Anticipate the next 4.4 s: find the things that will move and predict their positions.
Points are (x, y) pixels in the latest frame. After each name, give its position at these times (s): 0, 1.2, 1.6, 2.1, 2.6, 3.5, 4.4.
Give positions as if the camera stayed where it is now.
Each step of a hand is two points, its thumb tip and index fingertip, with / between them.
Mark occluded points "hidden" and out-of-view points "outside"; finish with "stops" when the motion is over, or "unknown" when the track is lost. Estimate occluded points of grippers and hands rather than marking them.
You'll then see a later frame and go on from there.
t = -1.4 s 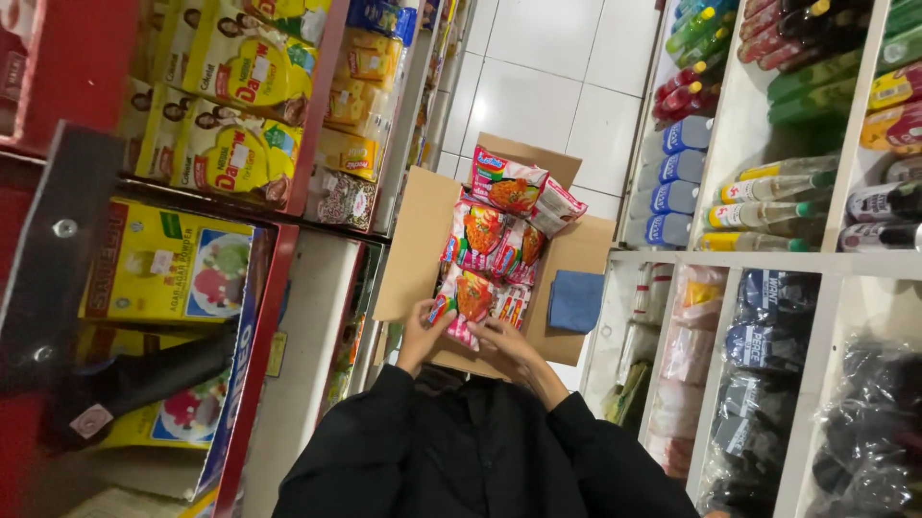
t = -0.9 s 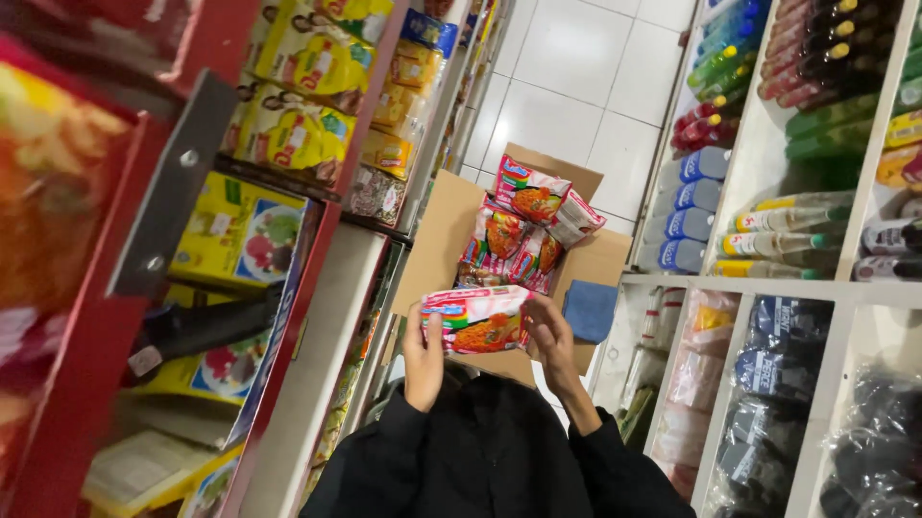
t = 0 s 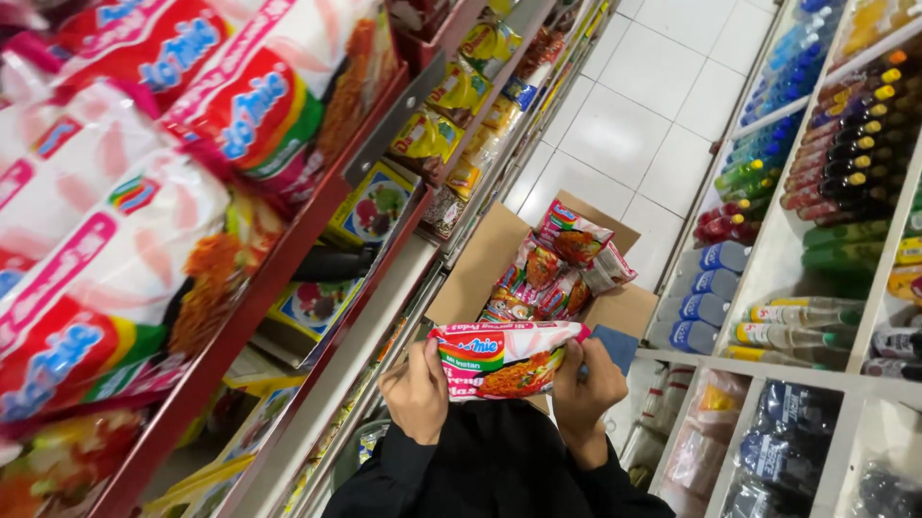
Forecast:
pink Indomie noodle packet: (504, 360) (465, 302) (337, 145) (5, 87) (6, 104) (1, 78) (1, 78)
left hand: (433, 338)/(435, 348) (390, 348)/(399, 346) outside outside outside (293, 325)/(217, 274) (506, 316)/(497, 316)
right hand: (576, 335)/(573, 350) (444, 331)/(490, 319) (336, 230)/(357, 215) (61, 178)/outside (46, 299)/outside (724, 160)/(706, 6) (546, 283)/(556, 265)

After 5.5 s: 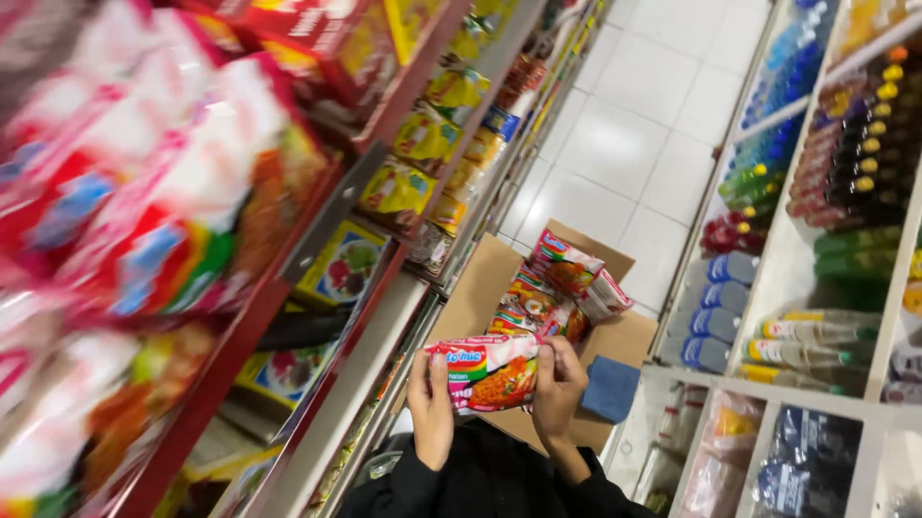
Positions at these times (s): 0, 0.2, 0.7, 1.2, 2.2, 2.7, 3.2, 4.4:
pink Indomie noodle packet: (487, 374) (466, 388) (396, 435) (342, 492) outside (382, 437) (159, 185) outside
left hand: (438, 360)/(448, 352) (409, 379)/(418, 358) (313, 449)/(329, 431) outside/(275, 514) outside (350, 470)/(364, 487) outside outside
right hand: (542, 348)/(537, 344) (529, 352)/(524, 344) (460, 360)/(457, 359) (389, 412)/(392, 422) (363, 421)/(351, 436) (410, 433)/(417, 418) (261, 203)/(178, 161) outside

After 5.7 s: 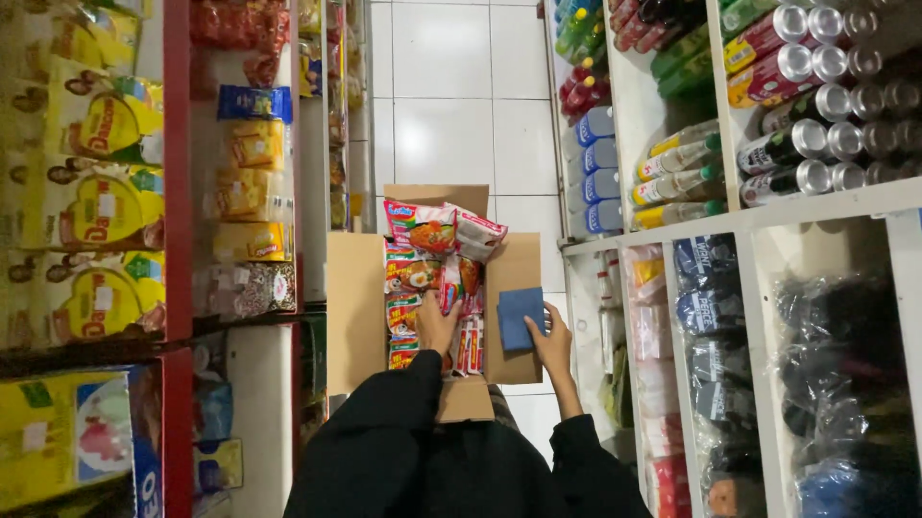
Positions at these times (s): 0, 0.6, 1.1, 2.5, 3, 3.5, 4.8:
pink Indomie noodle packet: (461, 285) (434, 349) (365, 410) outside outside hidden hidden
left hand: (459, 302)/(438, 295) (397, 342)/(400, 332) (299, 417)/(311, 403) outside unknown
right hand: (525, 317)/(545, 299) (463, 315)/(455, 313) (418, 355)/(421, 347) unknown

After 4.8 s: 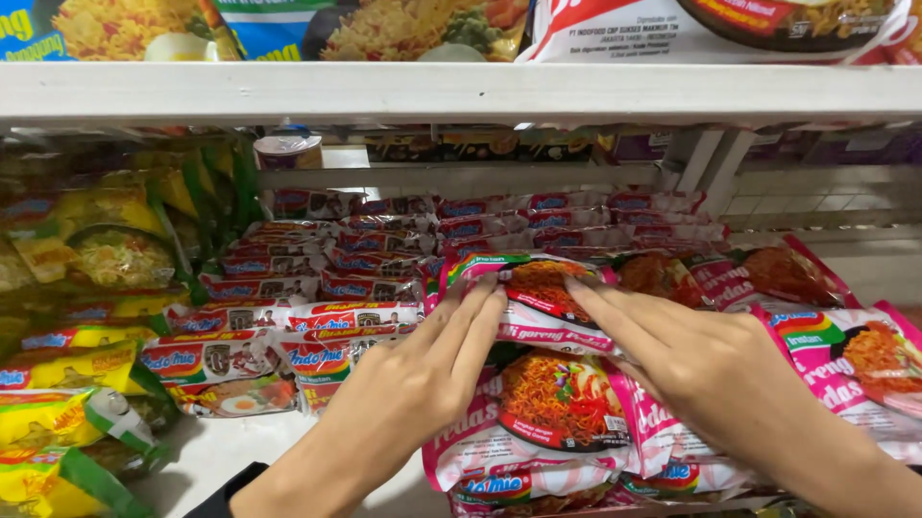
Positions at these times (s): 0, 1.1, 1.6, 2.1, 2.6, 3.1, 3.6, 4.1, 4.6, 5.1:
pink Indomie noodle packet: (530, 299) (534, 312) (530, 277) stops
left hand: (449, 362)/(486, 288) (482, 346)/(484, 317) unknown
right hand: (626, 362)/(585, 287) (614, 368)/(587, 302) outside outside outside outside outside outside outside outside

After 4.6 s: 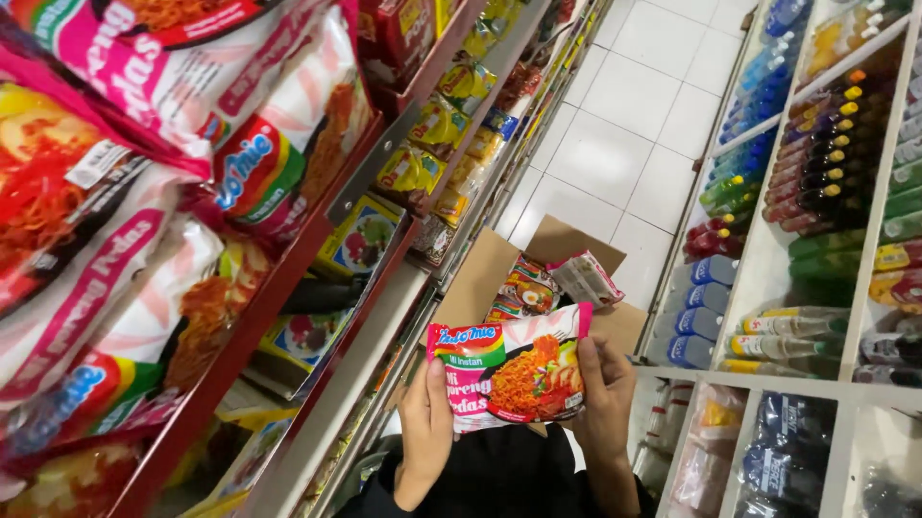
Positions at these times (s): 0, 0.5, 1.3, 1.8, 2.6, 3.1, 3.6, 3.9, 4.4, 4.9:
pink Indomie noodle packet: (509, 368) (434, 377) (387, 424) (377, 418) outside outside outside outside outside outside
left hand: (438, 365)/(457, 371) (375, 389)/(395, 375) (343, 446)/(364, 439) (363, 462)/(361, 452) unknown
right hand: (585, 342)/(570, 340) (524, 368)/(516, 353) (481, 333)/(460, 329) (456, 393)/(467, 359) (2, 244)/outside outside outside outside outside (658, 366)/(651, 376)

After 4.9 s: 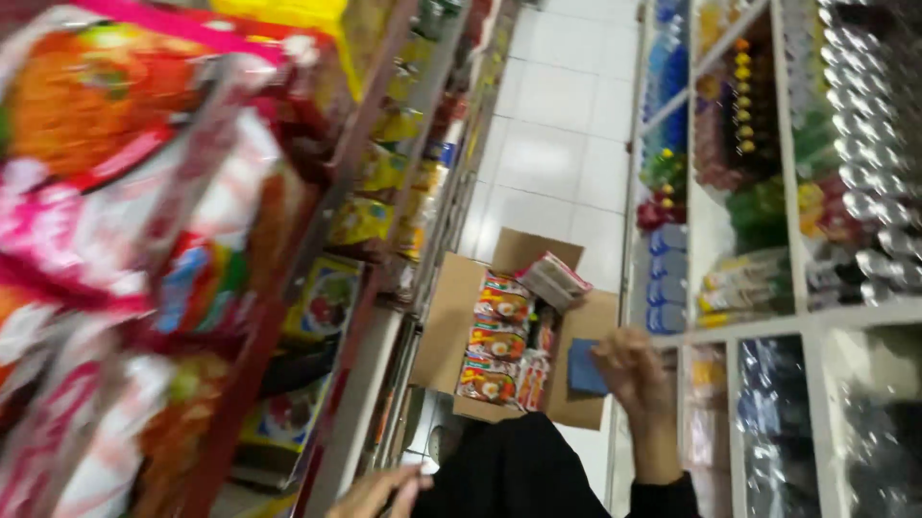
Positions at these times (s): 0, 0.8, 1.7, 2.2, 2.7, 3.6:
pink Indomie noodle packet: (553, 282) (562, 289) (495, 348) (431, 419) (398, 484) outside
right hand: (638, 350)/(634, 361) (564, 309)/(574, 294) (534, 356)/(533, 343) (497, 376)/(500, 368) (477, 406)/(480, 404) outside/(457, 515)

